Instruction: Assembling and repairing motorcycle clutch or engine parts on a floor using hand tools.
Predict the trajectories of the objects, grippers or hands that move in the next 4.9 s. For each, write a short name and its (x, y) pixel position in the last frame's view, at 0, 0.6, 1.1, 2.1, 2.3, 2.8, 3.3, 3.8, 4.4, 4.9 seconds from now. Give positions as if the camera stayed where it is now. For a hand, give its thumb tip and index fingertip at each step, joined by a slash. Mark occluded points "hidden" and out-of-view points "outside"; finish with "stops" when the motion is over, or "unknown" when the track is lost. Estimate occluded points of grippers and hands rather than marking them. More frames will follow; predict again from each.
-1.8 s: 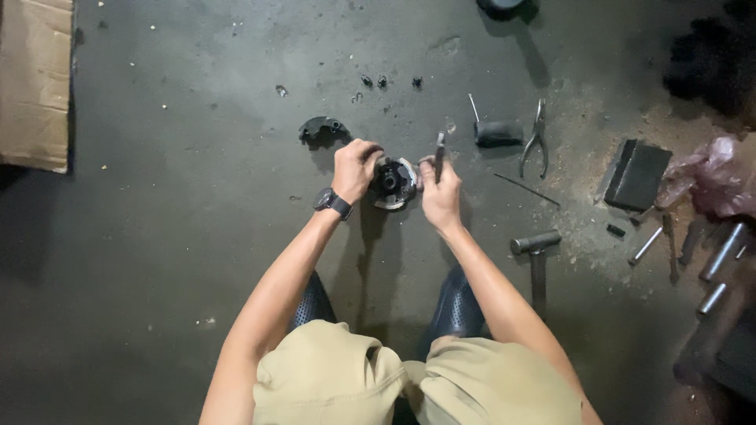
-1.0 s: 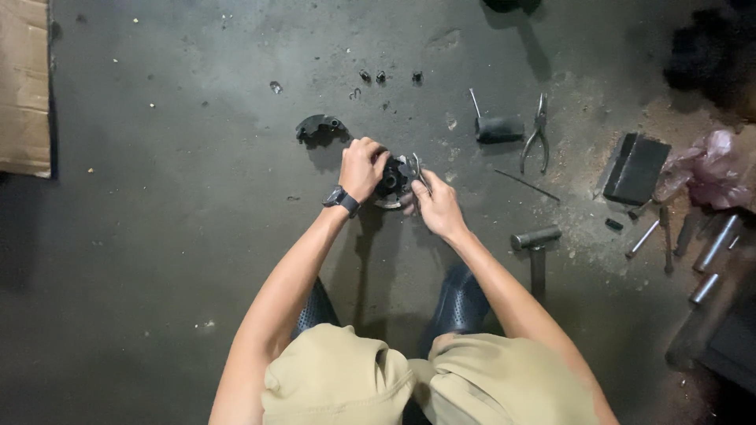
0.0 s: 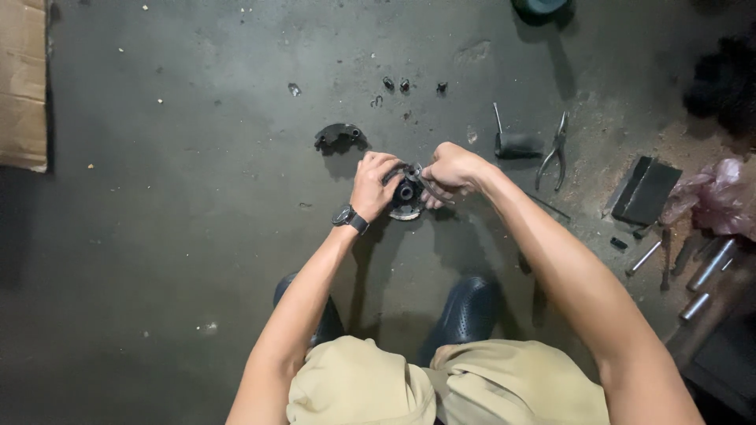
round centrifugal clutch assembly: (405, 192) (407, 193) (406, 193) (410, 180) (411, 167) (411, 167) (411, 167) (411, 167) (411, 167) (406, 179)
slip-joint pliers: (430, 187) (432, 183) (431, 184) (452, 130) (507, 127) (503, 148) (455, 157) (432, 173) (431, 166) (444, 160)
small metal retaining clip: (373, 104) (373, 104) (373, 104) (373, 104) (379, 105) (396, 108) (416, 112) (427, 165) hidden hidden
left hand: (401, 177)/(402, 164) (402, 177)/(402, 164) (401, 178)/(402, 164) (411, 212)/(391, 160) (402, 143)/(411, 112) (365, 99)/(366, 95) (408, 121)/(412, 109) (422, 169)/(418, 161) (422, 169)/(420, 162) (390, 198)/(384, 191)
right hand: (425, 172)/(427, 189) (423, 169)/(428, 186) (422, 173)/(432, 188) (459, 130)/(458, 132) (498, 141)/(509, 131) (475, 145)/(470, 141) (450, 167)/(439, 174) (431, 183)/(431, 193) (436, 179)/(431, 195) (442, 169)/(432, 174)

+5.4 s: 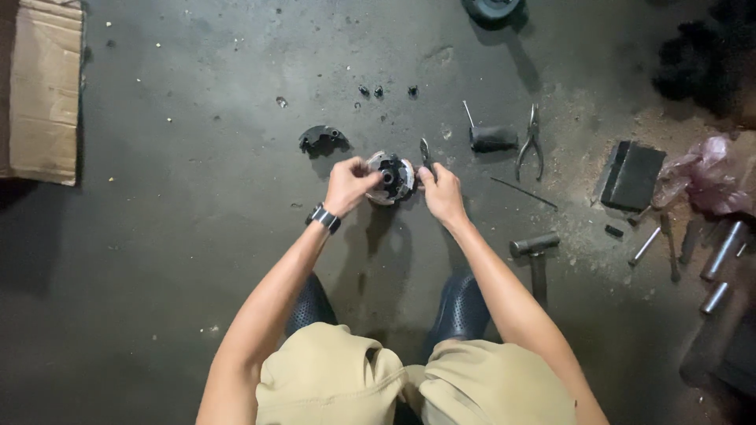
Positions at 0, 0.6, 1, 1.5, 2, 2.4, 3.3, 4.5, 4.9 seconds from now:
slip-joint pliers: (428, 161) (432, 163) (427, 154) (432, 160) (410, 170) (407, 168) (428, 149) (417, 176) (409, 179)
left hand: (378, 174)/(371, 177) (374, 165)/(371, 156) (365, 172)/(363, 166) (386, 153)/(381, 150) (381, 158)/(382, 152) (381, 155)/(381, 152) (382, 146)/(386, 144) (384, 152)/(380, 151) (380, 162)/(380, 151)
right hand: (423, 167)/(427, 176) (425, 168)/(424, 177) (423, 163)/(418, 170) (428, 168)/(423, 176) (416, 171)/(409, 180) (411, 164)/(404, 170) (430, 155)/(432, 150) (416, 174)/(411, 191) (408, 168)/(403, 169)

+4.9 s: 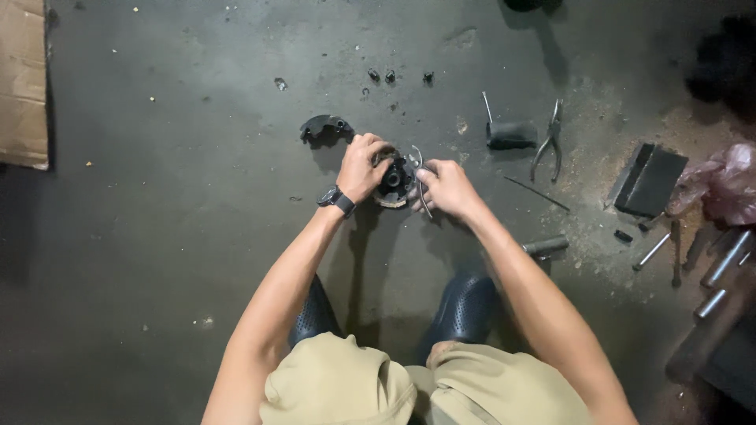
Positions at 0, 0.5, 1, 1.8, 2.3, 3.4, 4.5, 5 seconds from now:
slip-joint pliers: (419, 181) (416, 178) (415, 174) (419, 174) (419, 175) (418, 173) (433, 135) (457, 112)
left hand: (389, 161)/(390, 148) (388, 161)/(390, 148) (389, 161)/(389, 147) (389, 161)/(388, 147) (389, 163)/(388, 146) (388, 161)/(388, 146) (384, 152)/(383, 132) (359, 91)/(369, 88)
right hand: (420, 170)/(414, 169) (414, 159)/(412, 175) (409, 156)/(414, 175) (413, 157)/(418, 175) (414, 155)/(418, 171) (412, 157)/(413, 172) (441, 130)/(435, 147) (433, 119)/(428, 121)

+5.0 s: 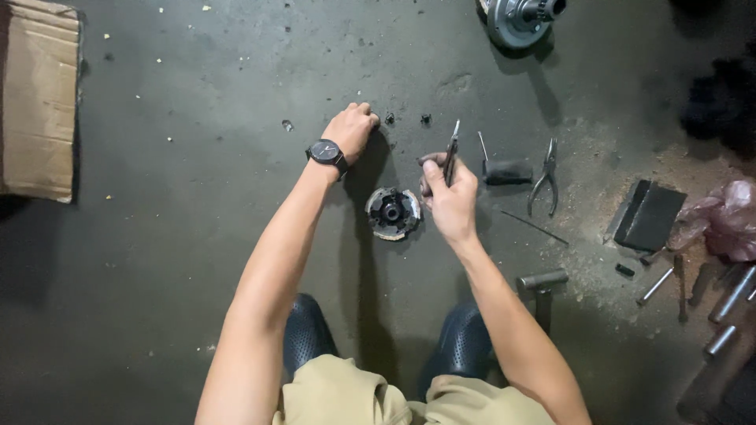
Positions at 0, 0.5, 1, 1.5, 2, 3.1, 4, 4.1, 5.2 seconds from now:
slip-joint pliers: (451, 156) (438, 171) (401, 195) (402, 201) (411, 208) (444, 198) (422, 211) (422, 209) (427, 201)
small metal retaining clip: (375, 144) (382, 157) (390, 173) (393, 195) hidden hidden hidden hidden hidden
left hand: (361, 130)/(371, 128) (367, 129)/(369, 123) (384, 179)/(384, 170) (389, 197)/(386, 191) (397, 200)/(393, 196) (399, 179)/(393, 176) (395, 194)/(396, 182) stops
right hand: (428, 163)/(424, 164) (421, 182)/(417, 180) (405, 201)/(410, 215) (405, 207)/(411, 220) (413, 215)/(412, 228) (438, 205)/(431, 215) (423, 194)/(419, 209) (422, 191)/(421, 210) (416, 188)/(423, 202)

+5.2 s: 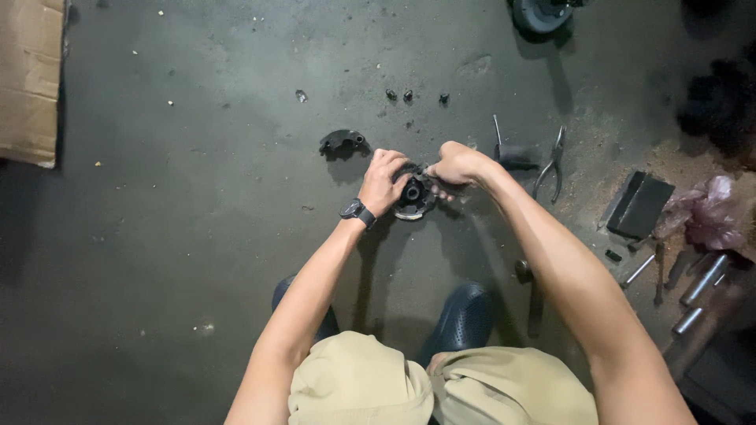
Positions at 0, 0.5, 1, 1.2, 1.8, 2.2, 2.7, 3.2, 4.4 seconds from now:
round centrifugal clutch assembly: (413, 192) (412, 193) (412, 193) (413, 192) (412, 192) (412, 194) (412, 193) (410, 193) (404, 173)
slip-joint pliers: (439, 184) (439, 185) (438, 184) (438, 184) (439, 184) (438, 185) (443, 184) (449, 161) (440, 208)
small black clutch damper: (391, 96) (391, 96) (391, 96) (391, 96) (391, 96) (391, 96) (391, 96) (391, 96) (399, 194)
left hand: (407, 177)/(409, 162) (408, 176)/(409, 163) (409, 176)/(409, 163) (409, 175)/(409, 162) (408, 176)/(408, 162) (408, 176)/(408, 162) (409, 178)/(407, 160) (378, 104)/(385, 95) (402, 197)/(399, 191)
right hand: (429, 170)/(436, 185) (428, 170)/(436, 184) (427, 173)/(436, 187) (426, 174)/(436, 187) (428, 173)/(436, 186) (429, 175)/(442, 188) (439, 173)/(449, 190) (461, 170)/(460, 169) (435, 209)/(431, 208)

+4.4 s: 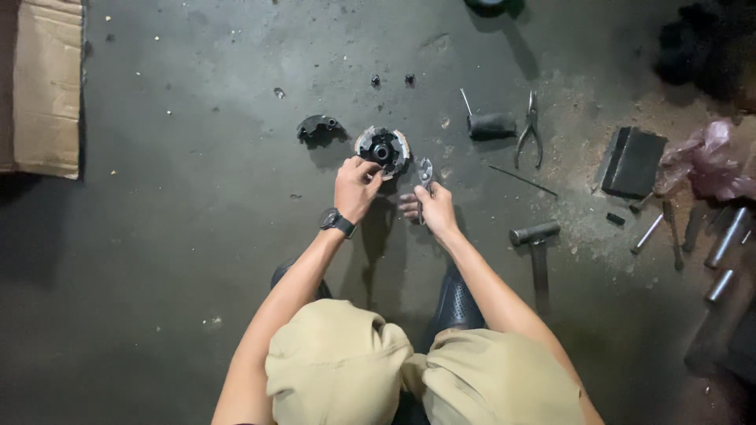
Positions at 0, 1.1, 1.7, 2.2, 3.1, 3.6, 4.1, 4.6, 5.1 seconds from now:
round centrifugal clutch assembly: (382, 153) (384, 158) (391, 151) (391, 139) (388, 163) (388, 163) (387, 166) (392, 150) (392, 150)
slip-joint pliers: (424, 187) (410, 148) (422, 189) (420, 130) (436, 172) (429, 167) (417, 153) (431, 175) (431, 164)
small black clutch damper: (376, 80) (376, 80) (373, 118) (371, 153) hidden hidden hidden hidden hidden
small black clutch damper: (410, 79) (410, 79) (410, 79) (410, 79) (410, 79) (410, 79) (410, 79) (398, 116) (386, 157)
left hand: (380, 174)/(377, 169) (387, 189)/(361, 166) (371, 78)/(372, 57) (372, 154)/(366, 155) (396, 182)/(393, 177) (397, 181)/(394, 181) (383, 197)/(358, 175) (411, 91)/(412, 78) (382, 157)/(378, 153)
right hand: (419, 187)/(416, 188) (408, 155)/(409, 141) (415, 189)/(417, 184) (414, 135)/(417, 118) (430, 178)/(425, 182) (423, 175)/(422, 180) (416, 159)/(418, 156) (425, 180)/(418, 182) (431, 160)/(424, 159)

